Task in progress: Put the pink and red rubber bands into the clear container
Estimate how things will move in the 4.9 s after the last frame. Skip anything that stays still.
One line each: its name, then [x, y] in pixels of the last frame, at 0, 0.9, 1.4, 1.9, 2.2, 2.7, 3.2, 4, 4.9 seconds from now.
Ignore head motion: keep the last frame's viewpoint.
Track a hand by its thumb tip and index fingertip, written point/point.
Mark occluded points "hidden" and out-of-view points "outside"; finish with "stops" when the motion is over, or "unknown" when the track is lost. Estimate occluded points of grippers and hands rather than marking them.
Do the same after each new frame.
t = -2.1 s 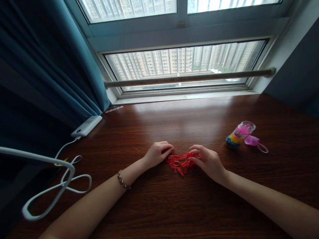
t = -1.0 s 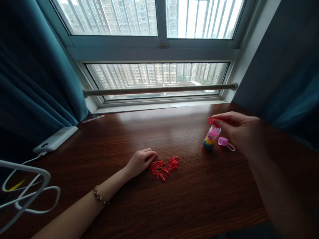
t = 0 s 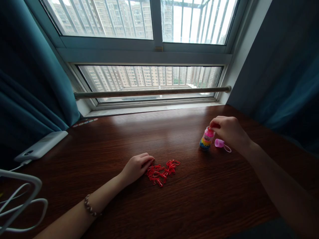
clear container of colorful bands: [207, 138] [205, 141] [199, 152] stops
bunch of red rubber bands: hidden hidden hidden [150, 171] [153, 170] [153, 157] [175, 136] [198, 140] [200, 141]
left hand: [152, 161]/[155, 161] [152, 162]/[155, 162] [153, 163]/[155, 164] [151, 174]/[151, 175] [151, 171]/[152, 173] [153, 160]/[153, 159] [176, 137]/[175, 136] [204, 140]/[204, 142] [204, 140]/[204, 141]
right hand: [212, 126]/[210, 129] [210, 137]/[201, 126] [203, 151]/[193, 137] [203, 154]/[195, 140] [204, 153]/[196, 139] [190, 183]/[184, 184] [193, 176]/[191, 173] [178, 201]/[178, 199] [176, 200]/[176, 198]

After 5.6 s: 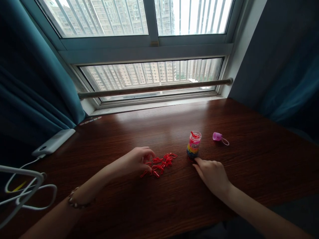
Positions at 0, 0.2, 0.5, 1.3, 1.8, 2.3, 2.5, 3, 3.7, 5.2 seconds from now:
bunch of red rubber bands: hidden hidden [168, 159] [168, 157] [192, 131] [194, 132] [193, 134] hidden hidden hidden
bunch of red rubber bands: hidden hidden hidden hidden [157, 168] [158, 168] [158, 168] [157, 169] [152, 154] [195, 140]
left hand: [154, 168]/[154, 161] [149, 175]/[147, 167] [154, 171]/[151, 173] [156, 171]/[159, 166] [156, 169]/[158, 168] [156, 169]/[158, 168] [155, 168]/[158, 168] [154, 170]/[158, 169] [151, 157]/[150, 154] [203, 136]/[200, 138]
right hand: [197, 164]/[198, 165] [194, 161]/[195, 164] [178, 165]/[179, 168] [168, 158]/[167, 159] [194, 130]/[194, 130] [196, 131]/[193, 130] [198, 131]/[194, 131] [192, 143]/[196, 147] [196, 142]/[194, 138] [193, 145]/[197, 135]

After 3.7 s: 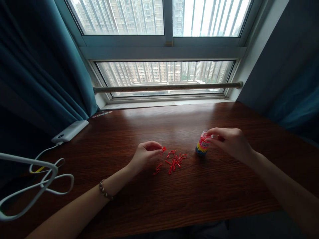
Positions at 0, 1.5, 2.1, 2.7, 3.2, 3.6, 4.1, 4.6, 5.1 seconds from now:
clear container of colorful bands: [203, 144] [203, 146] [211, 140] [217, 137] [207, 143] stops
bunch of red rubber bands: [163, 149] [208, 138] hidden hidden hidden hidden hidden hidden hidden
red rubber band: hidden hidden [201, 145] [200, 145] [175, 147] hidden hidden hidden hidden
bunch of red rubber bands: hidden hidden hidden hidden hidden [175, 163] [175, 163] [168, 161] [183, 143]
left hand: [163, 151]/[162, 148] [217, 134]/[212, 137] [204, 123]/[210, 122] [199, 146]/[199, 144] [177, 147]/[176, 148] [165, 159]/[165, 160] [159, 172]/[158, 167] [164, 164]/[163, 163] [164, 161]/[163, 163]
right hand: [208, 140]/[206, 136] [204, 143]/[208, 134] [211, 139]/[217, 131] [217, 137]/[224, 128] [208, 143]/[211, 133] [207, 144]/[215, 130] [173, 176]/[178, 156] [171, 162]/[168, 165] [183, 143]/[180, 145]

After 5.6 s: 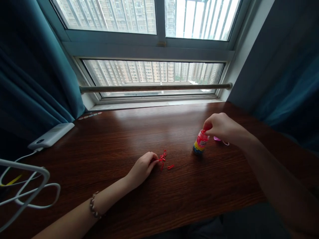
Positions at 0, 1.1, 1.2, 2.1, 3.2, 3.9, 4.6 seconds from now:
bunch of red rubber bands: [162, 159] [162, 159] [162, 159] [164, 159] [158, 162] [157, 164] [162, 161]
left hand: [157, 161]/[157, 163] [158, 162]/[158, 165] [158, 161]/[158, 164] [164, 157]/[163, 161] [156, 163]/[154, 166] [157, 165]/[155, 167] [158, 163]/[156, 164]
right hand: [204, 132]/[204, 133] [208, 143]/[194, 126] [206, 143]/[194, 127] [207, 137]/[200, 129] [165, 157]/[164, 158] [164, 167]/[164, 168] [169, 158]/[168, 160]

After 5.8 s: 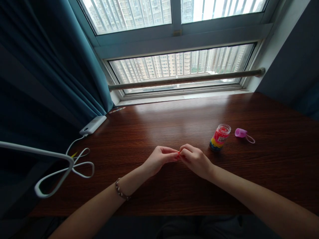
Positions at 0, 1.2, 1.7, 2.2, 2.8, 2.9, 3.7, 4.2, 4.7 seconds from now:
clear container of colorful bands: [220, 137] [221, 138] [220, 138] [220, 138] [220, 138] [219, 138] [219, 138] [221, 137] [230, 131]
bunch of red rubber bands: [179, 155] [225, 125] [228, 128] [225, 128] [227, 128] hidden hidden hidden hidden
left hand: [179, 155]/[181, 154] [223, 125]/[223, 125] [227, 130]/[229, 134] [230, 138]/[232, 131] [229, 129]/[231, 128] [227, 126]/[231, 127] [230, 142]/[226, 133] [216, 136]/[222, 125] [178, 150]/[177, 153]
right hand: [181, 156]/[181, 159] [215, 138]/[229, 121] [214, 138]/[223, 125] [217, 138]/[222, 126] [214, 138]/[222, 126] [214, 138]/[222, 126] [215, 138]/[221, 126] [215, 138]/[223, 126] [222, 131]/[235, 122]

